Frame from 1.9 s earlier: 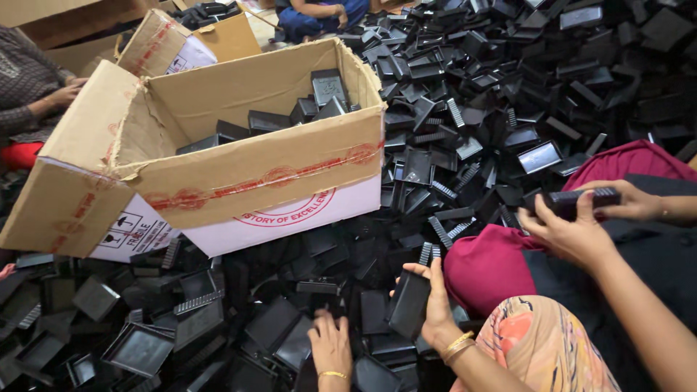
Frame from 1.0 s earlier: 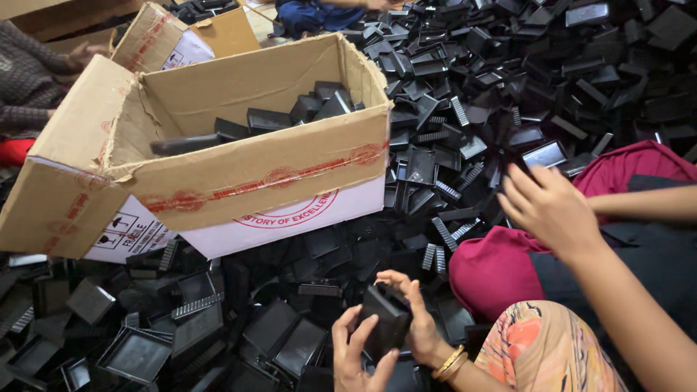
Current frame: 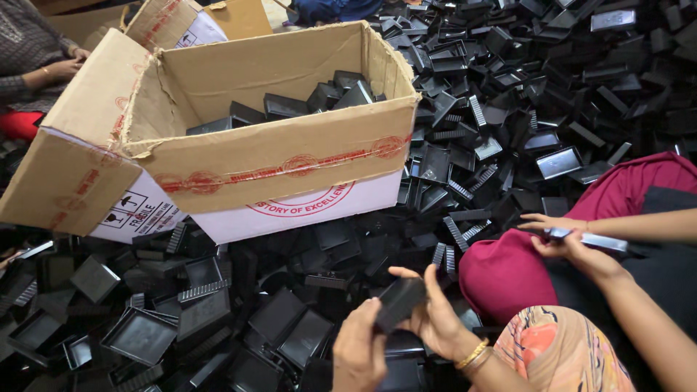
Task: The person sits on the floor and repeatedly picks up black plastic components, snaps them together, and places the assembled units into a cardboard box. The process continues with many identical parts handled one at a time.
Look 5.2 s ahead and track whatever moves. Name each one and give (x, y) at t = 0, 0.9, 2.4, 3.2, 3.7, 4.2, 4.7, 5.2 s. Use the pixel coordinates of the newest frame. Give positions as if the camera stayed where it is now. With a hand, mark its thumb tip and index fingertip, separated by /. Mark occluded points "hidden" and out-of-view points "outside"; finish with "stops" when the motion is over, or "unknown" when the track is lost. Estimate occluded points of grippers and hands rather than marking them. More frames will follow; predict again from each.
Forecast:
black plastic case half: (400, 304) (337, 95) hidden hidden hidden hidden hidden hidden
black plastic case half: (278, 316) (278, 316) (367, 305) (370, 292) (333, 36) hidden hidden hidden
left hand: (384, 332)/(374, 302) (322, 333)/(304, 314) (378, 328)/(363, 301) (359, 315)/(349, 293) (366, 333)/(366, 306) (395, 374)/(383, 332) (378, 330)/(374, 320) (409, 384)/(413, 343)
right hand: (429, 269)/(398, 270) (360, 278)/(368, 254) (384, 325)/(367, 277) (388, 291)/(379, 268) (348, 159)/(360, 120) (394, 352)/(396, 319) (397, 310)/(396, 279) (400, 300)/(403, 266)

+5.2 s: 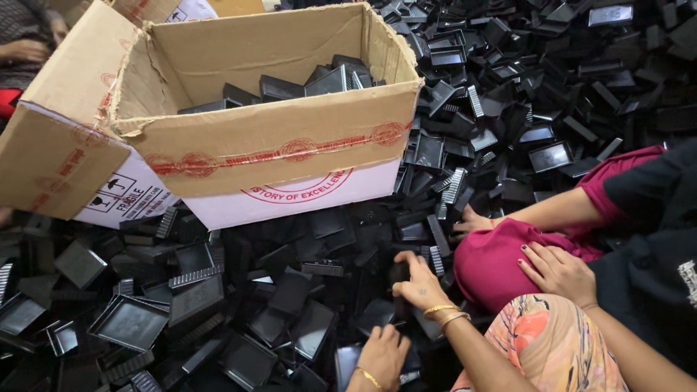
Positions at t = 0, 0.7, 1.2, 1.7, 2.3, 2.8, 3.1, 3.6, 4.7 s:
black plastic case half: hidden (359, 280) (364, 273) (354, 275) (359, 273) (318, 68) hidden hidden hidden
black plastic case half: hidden (357, 362) (357, 362) (357, 362) (357, 362) (357, 362) (357, 362) (314, 297) (357, 292)
left hand: (402, 373)/(407, 333) (359, 295)/(337, 277) (365, 298)/(343, 268) (350, 290)/(332, 272) (339, 292)/(328, 272) (331, 319)/(317, 298) (327, 320)/(320, 311) (316, 290)/(306, 280) (364, 323)/(342, 270)
right hand: (395, 290)/(399, 256) (387, 292)/(380, 255) (387, 272)/(379, 239) (370, 283)/(371, 245) (369, 280)/(373, 258) (329, 208)/(321, 186) (365, 329)/(349, 308) (359, 319)/(366, 292) (378, 305)/(378, 266)

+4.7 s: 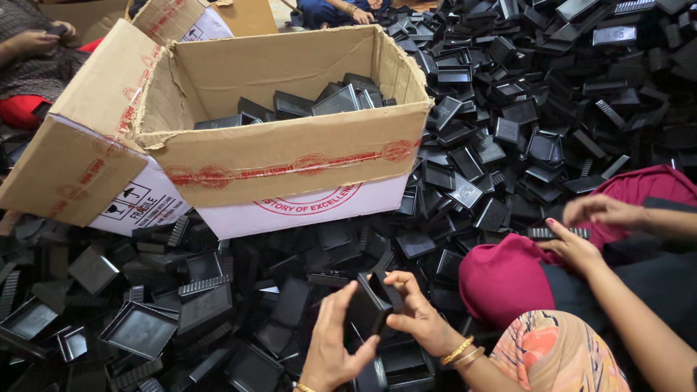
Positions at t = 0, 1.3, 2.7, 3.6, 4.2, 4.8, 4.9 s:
black plastic case half: (367, 307) (353, 93) hidden hidden hidden hidden hidden
black plastic case half: hidden (299, 291) (362, 312) (373, 292) (310, 86) stops
left hand: (374, 338)/(352, 284) (315, 313)/(289, 277) (378, 341)/(335, 273) (372, 319)/(361, 288) (311, 326)/(301, 289) (293, 288)/(272, 288) (290, 285)/(272, 290)
right hand: (387, 320)/(387, 281) (363, 268)/(369, 241) (376, 360)/(372, 281) (400, 289)/(394, 267) (331, 252)/(328, 234) (351, 319)/(365, 305) (365, 306)/(377, 289)

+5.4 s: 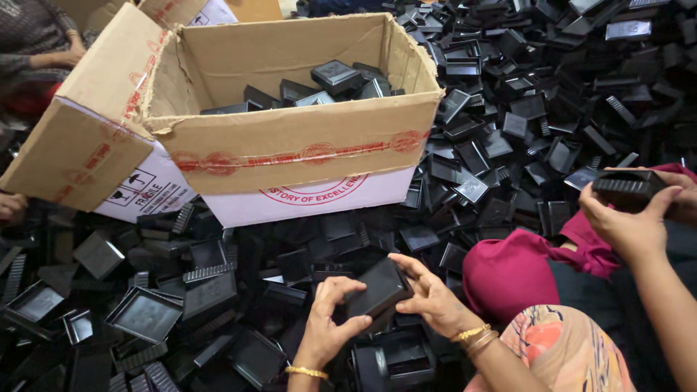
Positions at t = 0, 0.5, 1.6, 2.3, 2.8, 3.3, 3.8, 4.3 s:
black plastic case half: (376, 290) (376, 283) (331, 53) (337, 81) stops
black plastic case half: hidden hidden hidden hidden (342, 282) (378, 287) (377, 274) (345, 167)
black plastic case half: hidden hidden hidden (380, 304) (409, 267) (383, 281) (379, 276) hidden
left hand: (369, 323)/(361, 290) (372, 322)/(365, 287) (340, 308)/(339, 305) (370, 330)/(357, 315) (344, 298)/(325, 293) (385, 319)/(366, 271) (377, 298)/(361, 276) (303, 280)/(289, 266)
right hand: (400, 312)/(391, 258) (397, 305)/(402, 243) (361, 188)/(355, 162) (381, 308)/(380, 291) (430, 249)/(397, 250) (392, 293)/(385, 251) (394, 271)/(388, 251) (374, 191)/(385, 152)

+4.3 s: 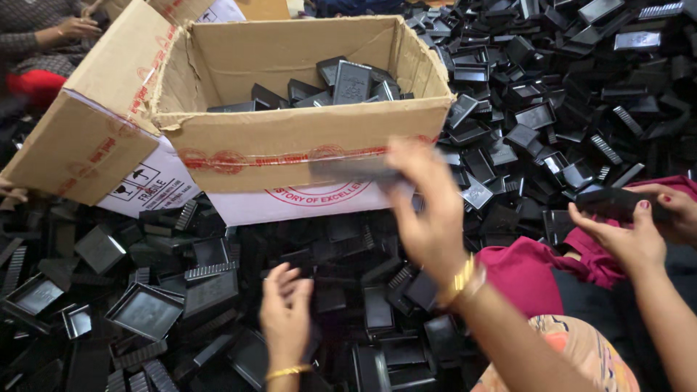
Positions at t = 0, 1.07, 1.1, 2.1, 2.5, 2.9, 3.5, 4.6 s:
black plastic case half: (354, 171) (287, 100) (287, 100) hidden hidden hidden hidden hidden
black plastic case half: hidden (279, 300) (278, 300) (370, 299) (375, 314) (374, 301) (352, 103) (342, 85)
left hand: (307, 285)/(293, 270) (294, 292)/(271, 288) (294, 294)/(269, 287) (386, 326)/(367, 297) (393, 355)/(372, 311) (388, 338)/(367, 297) (307, 282)/(301, 271) (373, 361)/(382, 345)
right hand: (385, 197)/(399, 158) (402, 301)/(408, 270) (404, 296)/(410, 265) (391, 323)/(384, 279) (394, 341)/(378, 288) (404, 294)/(387, 273) (381, 159)/(401, 119) (400, 327)/(380, 309)

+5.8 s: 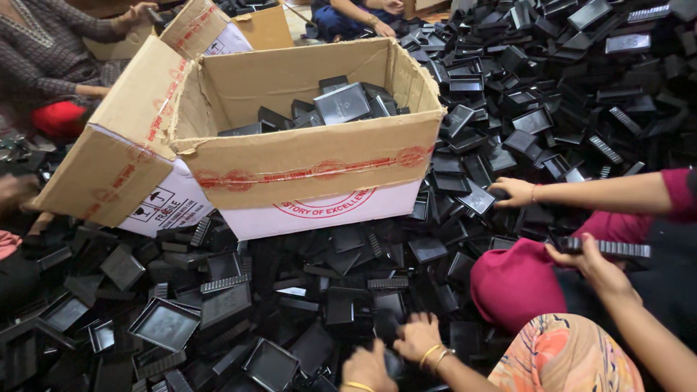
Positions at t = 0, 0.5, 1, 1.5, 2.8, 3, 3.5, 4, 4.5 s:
black plastic case half: (359, 354) (345, 304) (373, 300) (380, 296) (390, 81) stops
black plastic case half: (389, 327) (384, 319) (379, 306) (382, 300) hidden hidden hidden hidden hidden
black plastic case half: hidden hidden hidden hidden hidden (389, 299) (385, 312) (347, 285) (353, 278)
left hand: (392, 372)/(381, 333) (350, 310)/(327, 288) (377, 322)/(367, 294) (373, 312)/(359, 296) (399, 328)/(382, 307) (403, 316)/(370, 284) (375, 307)/(374, 302) (339, 299)/(322, 268) (334, 295)/(338, 285)
right hand: (387, 343)/(395, 331) (391, 340)/(380, 297) (400, 322)/(399, 265) (398, 298)/(392, 280) (414, 299)/(425, 274) (404, 299)/(399, 275) (402, 325)/(401, 311) (414, 303)/(415, 295) (410, 319)/(405, 277)

